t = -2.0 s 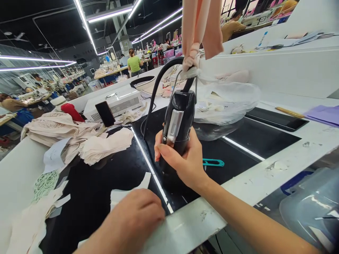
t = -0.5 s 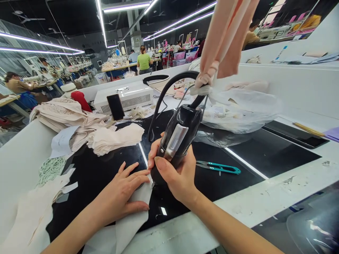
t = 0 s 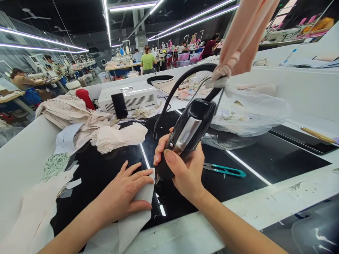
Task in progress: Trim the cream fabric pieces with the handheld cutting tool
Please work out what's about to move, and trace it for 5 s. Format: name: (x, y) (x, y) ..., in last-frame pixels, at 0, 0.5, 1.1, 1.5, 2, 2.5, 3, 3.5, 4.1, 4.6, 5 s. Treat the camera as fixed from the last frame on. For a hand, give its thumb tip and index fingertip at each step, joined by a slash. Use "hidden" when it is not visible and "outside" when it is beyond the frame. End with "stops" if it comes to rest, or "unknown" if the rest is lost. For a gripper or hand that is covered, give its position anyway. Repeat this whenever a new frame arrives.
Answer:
black handheld cutting tool: (185, 136) (182, 137) (177, 138) (180, 144) (178, 150) (178, 153) (186, 146) (183, 144) (192, 149) (197, 153) (159, 127)
cream fabric piece: (133, 215) (133, 216) (133, 216) (133, 217) (132, 219) (132, 221) (132, 199) (140, 200) (139, 202) (142, 205) (143, 203)
left hand: (149, 206)/(154, 185) (147, 205)/(153, 184) (147, 205)/(152, 184) (146, 205)/(154, 182) (145, 203)/(154, 176) (147, 209)/(156, 175) (135, 210)/(145, 202) (125, 208)/(139, 209) (127, 186)/(140, 179) (127, 194)/(141, 185) (124, 192)/(141, 185)
right hand: (160, 147)/(171, 137) (155, 148)/(167, 142) (154, 149)/(167, 145) (152, 155)/(165, 145) (147, 170)/(163, 154) (147, 170)/(160, 157) (160, 167)/(168, 151) (157, 162)/(163, 144) (166, 169)/(168, 145) (170, 174)/(172, 146) (136, 144)/(148, 132)

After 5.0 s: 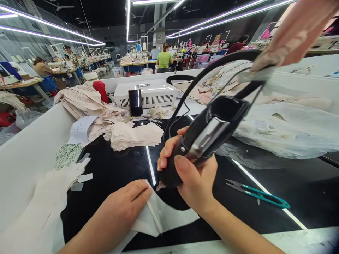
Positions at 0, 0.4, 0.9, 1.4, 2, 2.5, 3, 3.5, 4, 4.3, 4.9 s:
black handheld cutting tool: (206, 137) (187, 135) (183, 137) (195, 144) (215, 149) (213, 155) (228, 163) hidden hidden hidden (268, 178)
cream fabric piece: (155, 214) (154, 214) (154, 215) (154, 215) (157, 216) (158, 220) (157, 220) (161, 220) (143, 206) (141, 204) (140, 203)
left hand: (135, 197)/(153, 192) (136, 198)/(153, 191) (137, 198)/(152, 193) (136, 200)/(153, 194) (145, 208)/(158, 203) (147, 207)/(160, 206) (143, 208)/(159, 208) (146, 212)/(161, 208) (166, 225)/(175, 219) (162, 230)/(171, 218) (160, 226)/(173, 218)
right hand: (174, 154)/(181, 139) (160, 150)/(169, 140) (158, 148)/(166, 141) (166, 157)/(174, 145) (180, 167)/(183, 148) (175, 169)/(181, 153) (182, 177)/(191, 158) (232, 194)/(227, 162) (256, 214)/(247, 184) (245, 206)/(240, 182) (193, 182)/(210, 165)

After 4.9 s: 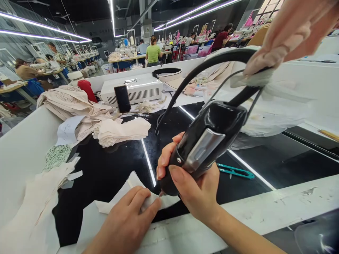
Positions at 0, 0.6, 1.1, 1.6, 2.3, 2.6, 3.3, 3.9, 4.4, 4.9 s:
black handheld cutting tool: (204, 146) (186, 144) (194, 129) (223, 112) stops
cream fabric piece: (129, 190) (128, 190) (147, 201) (130, 180) (125, 125) (123, 129) stops
cream fabric piece: (39, 200) (39, 200) (39, 200) (39, 200) (39, 200) (39, 200) (39, 200) (14, 240) outside (59, 231)
left hand: (148, 208)/(160, 199) (148, 207)/(160, 199) (149, 191)/(153, 194) (138, 153)/(140, 154) (115, 118)/(112, 114) (115, 123)/(113, 119) (60, 171)/(58, 166) (71, 170)/(70, 167) (82, 176)/(86, 182) (82, 160)/(91, 159)
right hand: (162, 162)/(176, 146) (150, 161)/(164, 144) (166, 148)/(175, 132) (141, 181)/(132, 171) (137, 114)/(139, 113) (139, 120)/(137, 120) (128, 153)/(124, 157) (124, 164)/(122, 170) (108, 181)/(106, 160) (108, 178)/(120, 184)

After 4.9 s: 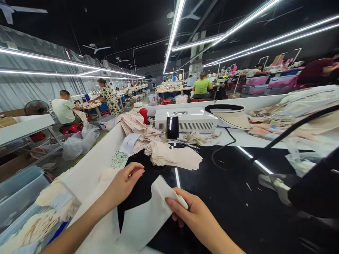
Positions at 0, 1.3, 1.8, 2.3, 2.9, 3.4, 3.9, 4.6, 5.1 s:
black handheld cutting tool: (320, 183) (320, 183) (320, 183) (320, 183) (320, 183) (320, 183) (320, 183) outside (314, 219)
cream fabric piece: (150, 215) (162, 217) (163, 214) (163, 208) (180, 200) (185, 197) (192, 199) (192, 200) (188, 200)
left hand: (143, 171)/(146, 173) (174, 192)/(165, 199) (169, 188)/(161, 197) (167, 184)/(165, 192) (207, 250)/(196, 223) (195, 246)/(197, 231) (194, 241)/(197, 239) (210, 245)/outside (215, 249)/outside

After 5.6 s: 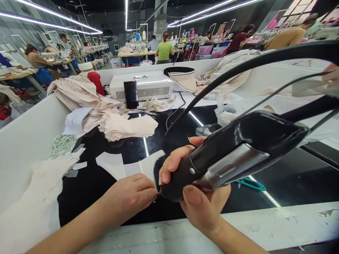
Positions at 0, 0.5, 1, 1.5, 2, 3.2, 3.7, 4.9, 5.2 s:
black handheld cutting tool: (230, 155) (234, 155) (236, 153) (236, 153) (236, 153) (223, 150) (224, 150) (237, 127) (217, 134)
cream fabric piece: (133, 169) (133, 168) (132, 168) (133, 168) (133, 169) (132, 169) (131, 169) (137, 185) (130, 182)
left hand: (157, 196)/(158, 198) (151, 196)/(154, 193) (152, 198)/(153, 187) (151, 200)/(154, 189) (149, 199)/(152, 192) (148, 198)/(154, 191) (147, 198)/(154, 191) (153, 210)/(155, 207) (166, 190)/(172, 184)
right hand: (184, 182)/(190, 157) (184, 181)/(192, 142) (183, 183)/(194, 143) (182, 181)/(193, 140) (181, 181)/(194, 142) (175, 172)/(188, 138) (175, 172)/(188, 140) (202, 140)/(214, 133) (187, 143)/(204, 138)

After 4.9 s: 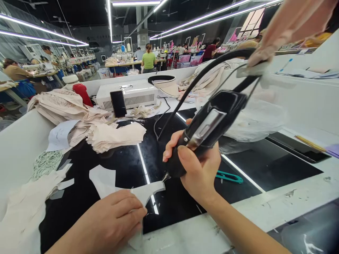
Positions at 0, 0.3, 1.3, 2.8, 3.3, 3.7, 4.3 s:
black handheld cutting tool: (206, 129) (195, 135) (197, 135) (189, 137) (194, 141) (194, 143) (209, 141)
cream fabric piece: (127, 195) (121, 193) (119, 190) (118, 189) (117, 190) (118, 190) (124, 193)
left hand: (144, 219)/(147, 215) (156, 196)/(163, 189) (155, 196)/(157, 184) (154, 195)/(158, 183) (154, 195)/(158, 183) (149, 195)/(154, 186) (141, 196)/(147, 189)
right hand: (176, 145)/(188, 136) (167, 148)/(181, 141) (168, 147)/(182, 140) (165, 146)/(177, 136) (168, 152)/(183, 144) (168, 153)/(182, 144) (173, 153)/(189, 142)

